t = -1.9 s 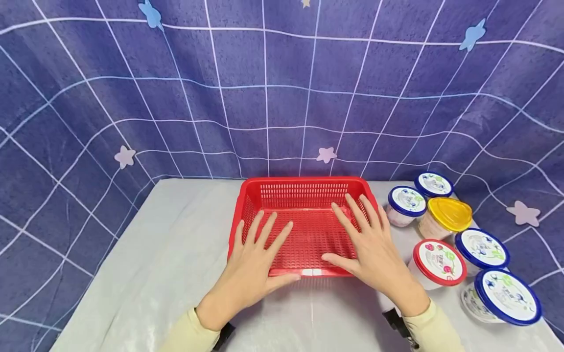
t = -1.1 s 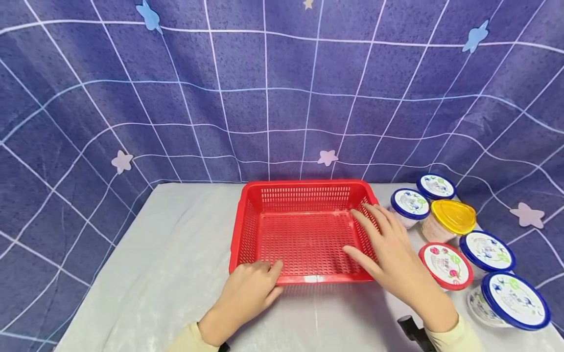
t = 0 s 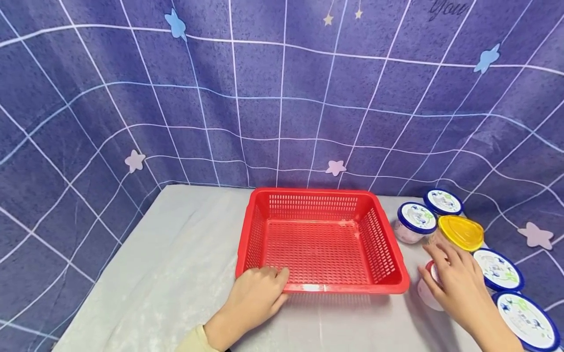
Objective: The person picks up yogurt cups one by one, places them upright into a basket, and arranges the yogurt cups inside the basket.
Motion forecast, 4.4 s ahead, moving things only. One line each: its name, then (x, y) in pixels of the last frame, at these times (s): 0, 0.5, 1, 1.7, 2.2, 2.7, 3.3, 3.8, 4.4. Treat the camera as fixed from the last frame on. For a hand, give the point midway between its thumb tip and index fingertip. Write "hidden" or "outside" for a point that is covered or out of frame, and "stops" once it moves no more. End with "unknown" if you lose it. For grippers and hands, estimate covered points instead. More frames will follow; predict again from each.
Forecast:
yogurt cup with red lid: (438, 286) (433, 286) (429, 287) (428, 291) (426, 294) (425, 288) (423, 274) (421, 262) (411, 247)
right hand: (416, 260) (416, 267) (415, 269) (416, 269) (417, 270) (419, 266) (421, 254) (418, 246) (413, 232)

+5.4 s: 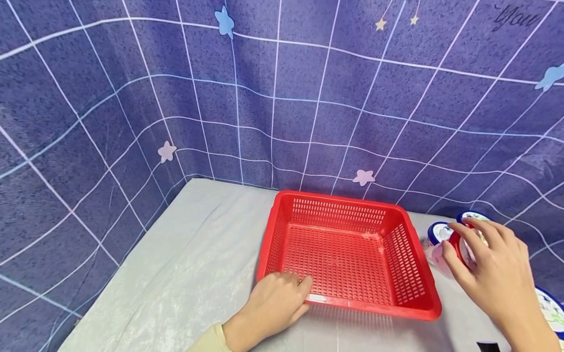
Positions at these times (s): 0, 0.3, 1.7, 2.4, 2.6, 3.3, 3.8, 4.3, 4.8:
yogurt cup with red lid: (456, 252) (447, 246) (409, 230) (398, 230) (396, 231) (384, 234) (379, 237) stops
right hand: (442, 237) (431, 231) (390, 215) (378, 215) (377, 216) (363, 222) (357, 230) (352, 233) (361, 239)

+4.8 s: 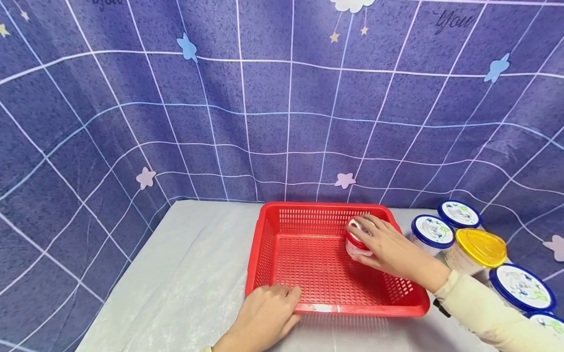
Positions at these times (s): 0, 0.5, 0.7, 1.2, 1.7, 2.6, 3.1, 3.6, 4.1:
yogurt cup with blue lid: (546, 330) (546, 330) (546, 330) (546, 330) (546, 330) (546, 330) (546, 330) (546, 330) (545, 341)
right hand: (344, 242) (361, 254) (372, 261) (392, 280) (408, 284) (471, 294) (510, 290) (519, 287) (534, 307)

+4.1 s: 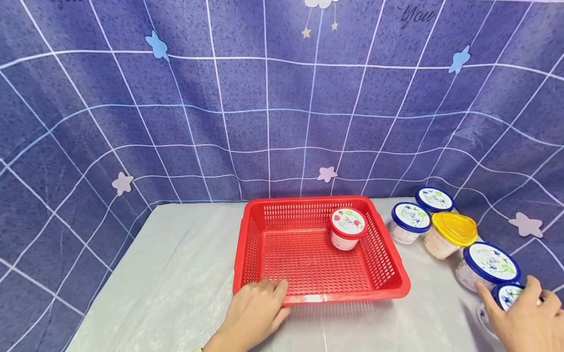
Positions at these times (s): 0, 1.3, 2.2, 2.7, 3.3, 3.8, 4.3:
yogurt cup with blue lid: (511, 311) (496, 305) (474, 285) (467, 278) (455, 267) (435, 255) (400, 247)
right hand: (502, 281) (486, 286) (473, 262) (466, 258) (453, 245) (429, 236) (390, 232)

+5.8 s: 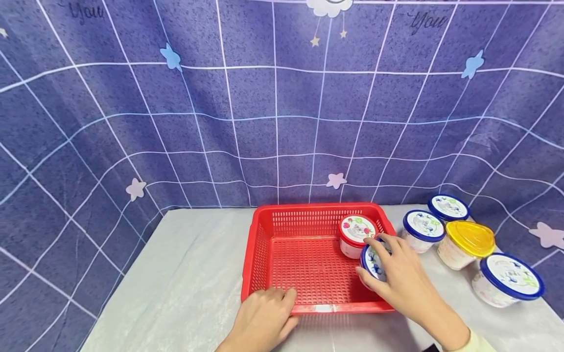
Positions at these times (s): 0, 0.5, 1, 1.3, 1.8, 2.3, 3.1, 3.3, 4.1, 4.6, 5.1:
yogurt cup with blue lid: (378, 265) (371, 269) stops
right hand: (356, 256) (348, 259) (348, 261) (356, 261) (369, 255) (407, 235) (439, 226) (441, 225) (485, 239) (477, 250) (478, 258)

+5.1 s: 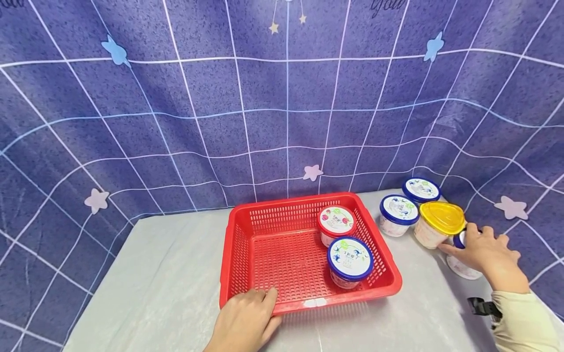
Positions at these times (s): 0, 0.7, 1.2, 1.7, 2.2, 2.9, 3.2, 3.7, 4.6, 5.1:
yogurt cup with blue lid: (470, 254) (485, 252) (494, 237) (494, 235) (475, 234) (453, 236) (442, 240) (411, 240) (365, 237) (352, 233)
right hand: (451, 238) (465, 231) (480, 214) (477, 209) (458, 208) (435, 212) (425, 215) (402, 218) (355, 219) (339, 218)

